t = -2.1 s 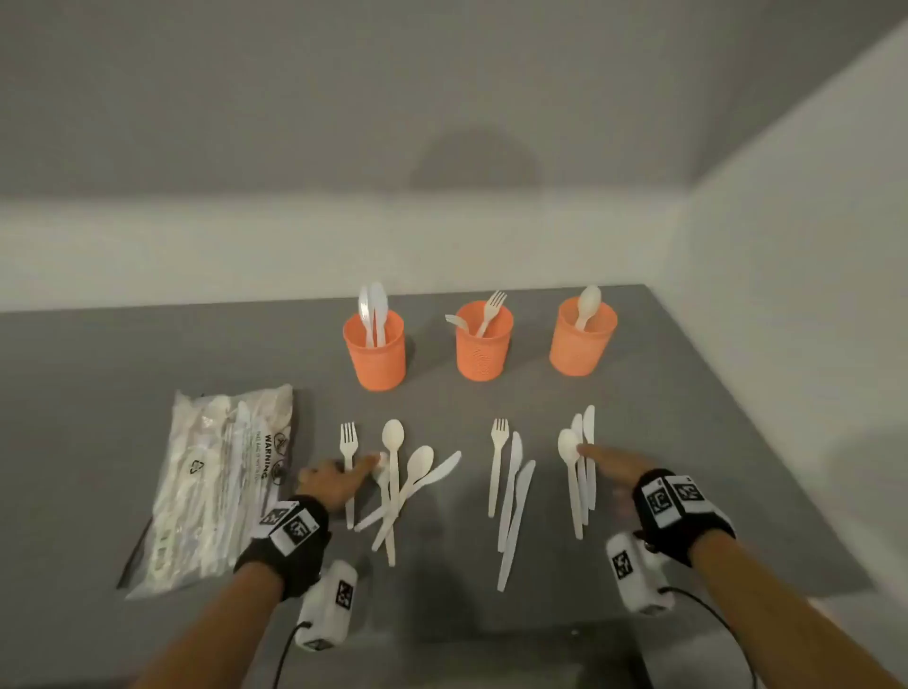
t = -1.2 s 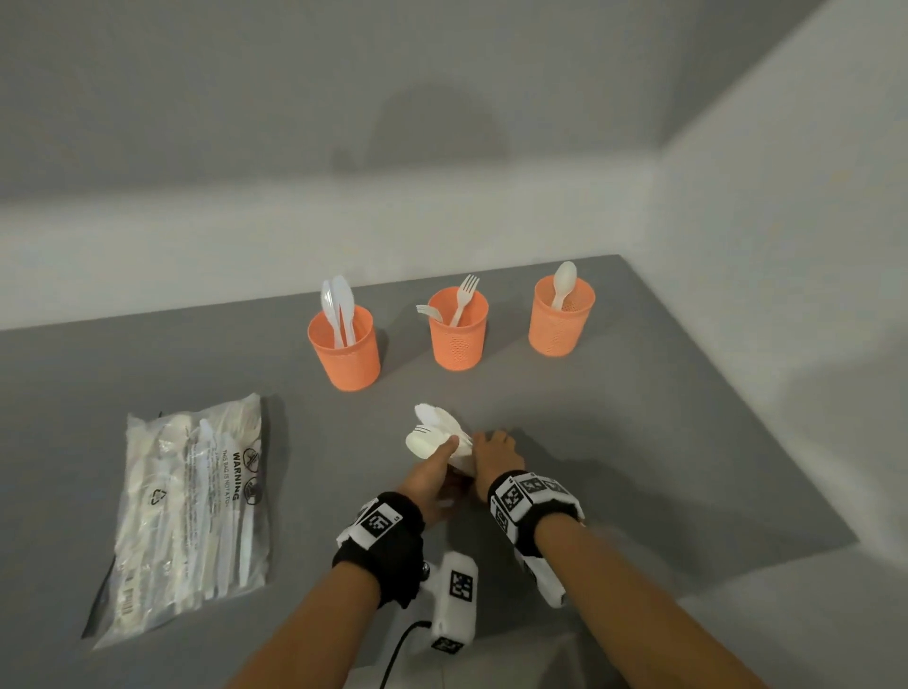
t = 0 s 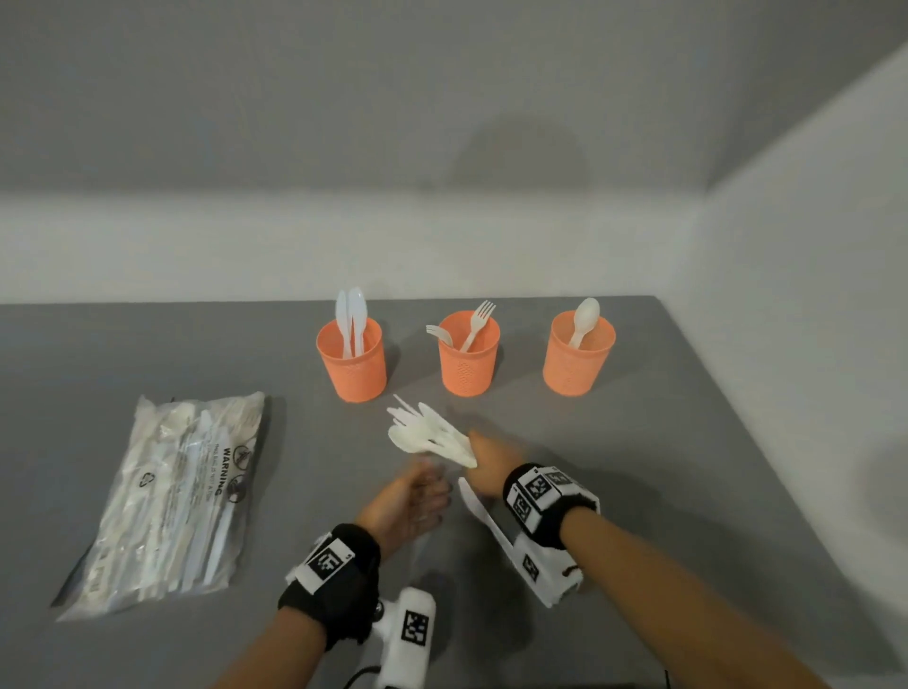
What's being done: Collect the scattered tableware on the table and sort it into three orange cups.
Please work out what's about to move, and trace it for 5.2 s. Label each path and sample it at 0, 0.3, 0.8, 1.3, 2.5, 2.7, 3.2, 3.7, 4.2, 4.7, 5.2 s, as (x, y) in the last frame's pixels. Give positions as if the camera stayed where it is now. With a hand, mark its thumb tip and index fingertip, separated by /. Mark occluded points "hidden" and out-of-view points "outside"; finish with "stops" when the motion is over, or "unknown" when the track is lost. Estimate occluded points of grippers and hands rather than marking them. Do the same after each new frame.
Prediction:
bunch of white plastic cutlery: (447, 443) (501, 427) (530, 440) (455, 373) (445, 327) (442, 335) (440, 352) (440, 364) (427, 376) (433, 382) (439, 379)
white plastic knife: (485, 517) (506, 542) (491, 538) (418, 339) hidden hidden hidden hidden hidden hidden hidden
left hand: (434, 461)/(450, 475) (463, 497)/(468, 493) (452, 505)/(466, 501) (418, 354)/(427, 343) (420, 344)/(454, 352) (425, 368)/(441, 376) (436, 376)/(454, 392) (453, 427)/(451, 423) (404, 339)/(403, 353) (401, 325)/(399, 329) (397, 326)/(401, 330)
right hand: (464, 468)/(466, 453) (505, 456)/(505, 451) (500, 461)/(504, 459) (425, 385)/(426, 385) (405, 341)/(426, 321) (401, 338)/(419, 322) (403, 348)/(395, 353) (410, 364)/(397, 376) (402, 364)/(396, 373) (410, 388)/(400, 381) (415, 368)/(404, 375)

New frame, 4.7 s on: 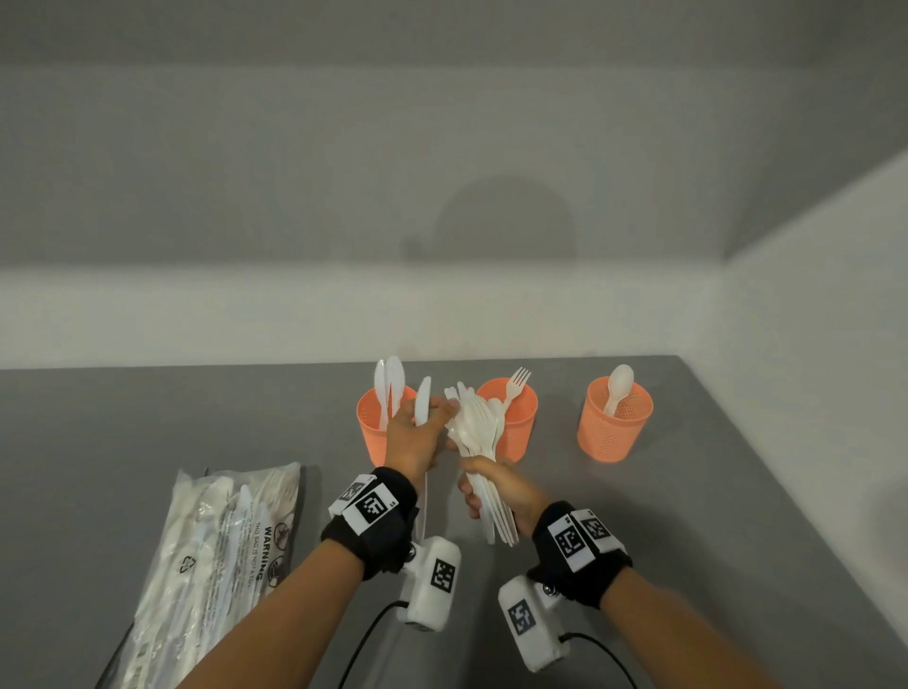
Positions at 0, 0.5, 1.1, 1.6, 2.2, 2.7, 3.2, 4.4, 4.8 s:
bunch of white plastic cutlery: (482, 457) (490, 455) (488, 467) (487, 467) (496, 464) (518, 446) (514, 445) (512, 457) (528, 456)
bunch of white plastic knives: (423, 426) (433, 426) (398, 417) (406, 409) (398, 385) (365, 343) (394, 380) (395, 391) (395, 391)
left hand: (451, 400)/(449, 405) (447, 401)/(449, 404) (419, 387)/(418, 406) (432, 386)/(442, 407) (391, 350)/(407, 369) (382, 322)/(380, 329) (415, 368)/(410, 363) (508, 449)/(506, 455) (495, 436)/(511, 440)
right hand: (459, 463)/(448, 455) (464, 443)/(454, 451) (467, 467)/(455, 466) (461, 473)/(454, 470) (466, 455)/(450, 463) (488, 439)/(504, 455) (493, 443)/(501, 451) (498, 458)/(500, 457) (506, 458)/(508, 442)

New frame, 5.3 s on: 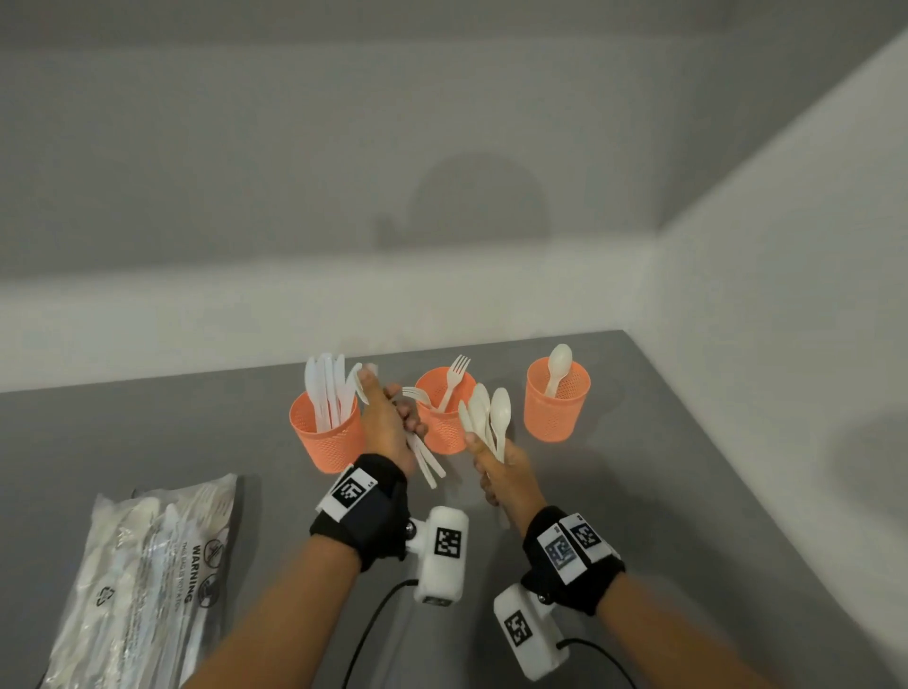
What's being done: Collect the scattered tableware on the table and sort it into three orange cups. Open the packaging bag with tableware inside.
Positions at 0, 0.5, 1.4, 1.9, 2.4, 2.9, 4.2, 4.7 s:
bunch of white plastic cutlery: (490, 433) (567, 358) (553, 372) stops
bunch of white plastic forks: (404, 430) (390, 385) (453, 370) (437, 381) (422, 392) stops
left hand: (369, 367)/(402, 389) (401, 345)/(402, 384) (461, 360)/(463, 356) (448, 337)/(454, 335) outside unknown
right hand: (468, 433)/(471, 449) (530, 357)/(540, 354) (554, 355)/(571, 332) (556, 328)/(547, 321) (300, 484)/(306, 501) unknown

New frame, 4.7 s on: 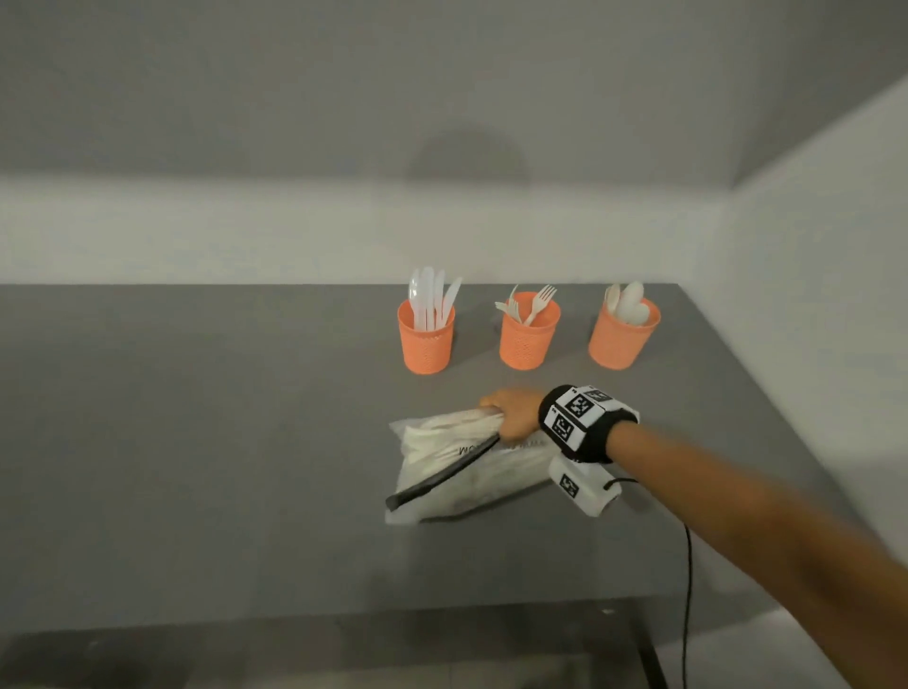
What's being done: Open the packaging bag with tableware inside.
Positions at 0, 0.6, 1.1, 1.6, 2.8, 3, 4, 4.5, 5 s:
clear plastic zip bag: hidden hidden hidden hidden (501, 379) (505, 378) (509, 415) (502, 432) (501, 431)

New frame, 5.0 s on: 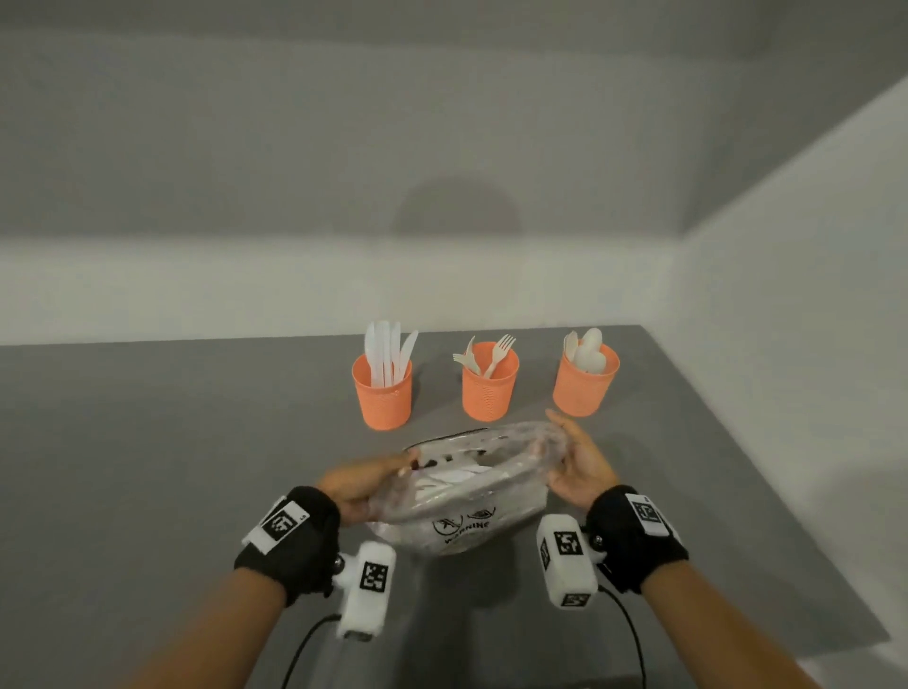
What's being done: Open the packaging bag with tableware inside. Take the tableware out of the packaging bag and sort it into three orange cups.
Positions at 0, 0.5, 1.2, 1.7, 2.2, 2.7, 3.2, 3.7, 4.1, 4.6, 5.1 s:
clear plastic zip bag: (465, 487) (473, 488) (480, 504) (476, 514) (488, 496) (492, 493) (482, 487) (472, 489) (465, 490) (383, 492) (322, 482)
bunch of white plastic cutlery: hidden hidden hidden hidden hidden hidden (471, 468) (466, 467) (462, 461) (406, 423) (457, 397)
left hand: (424, 452)/(426, 473) (424, 427)/(414, 442) (410, 441)/(410, 463) (444, 499)/(418, 481) (412, 513)/(430, 453) (435, 473)/(444, 440) (419, 470)/(445, 428) (420, 469)/(427, 427) (396, 459)/(413, 435) (294, 457)/(321, 454) (303, 402)/(297, 396)
right hand: (532, 411)/(514, 426) (547, 427)/(516, 449) (546, 428)/(544, 461) (522, 487)/(534, 513) (560, 521)/(554, 469) (512, 480)/(504, 466) (491, 502)/(484, 452) (478, 507)/(471, 461) (463, 487)/(466, 452) (385, 441)/(387, 433) (432, 375)/(435, 379)

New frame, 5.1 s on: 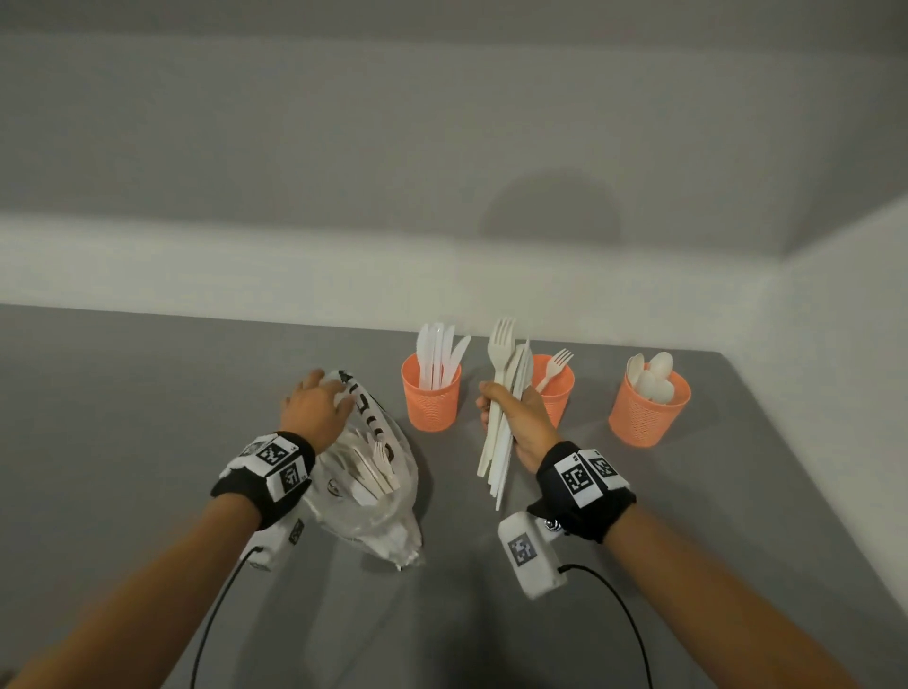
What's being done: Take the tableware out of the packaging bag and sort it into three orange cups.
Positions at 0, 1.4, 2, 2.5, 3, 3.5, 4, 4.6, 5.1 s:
clear plastic zip bag: (362, 476) (340, 473) stops
bunch of white plastic cutlery: (504, 412) (568, 391) (545, 401) (558, 409) (560, 413) (555, 409) (569, 414) (567, 416) (576, 411)
bunch of white plastic knives: hidden hidden hidden hidden hidden hidden (522, 383) (518, 397) (420, 281)
left hand: (352, 395)/(347, 389) (550, 385)/(557, 431) (573, 368)/(568, 387) (557, 375)/(540, 385) (554, 383)/(550, 395) (541, 377)/(544, 394) (554, 366)/(549, 381) (532, 383)/(543, 394) (441, 261)/(443, 298)
right hand: (480, 385)/(483, 390) (541, 382)/(546, 377) (521, 410)/(522, 421) (531, 407)/(533, 406) (543, 401)/(532, 405) (538, 398)/(527, 400) (543, 407)/(542, 411) (545, 407)/(533, 411) (554, 402)/(542, 402)

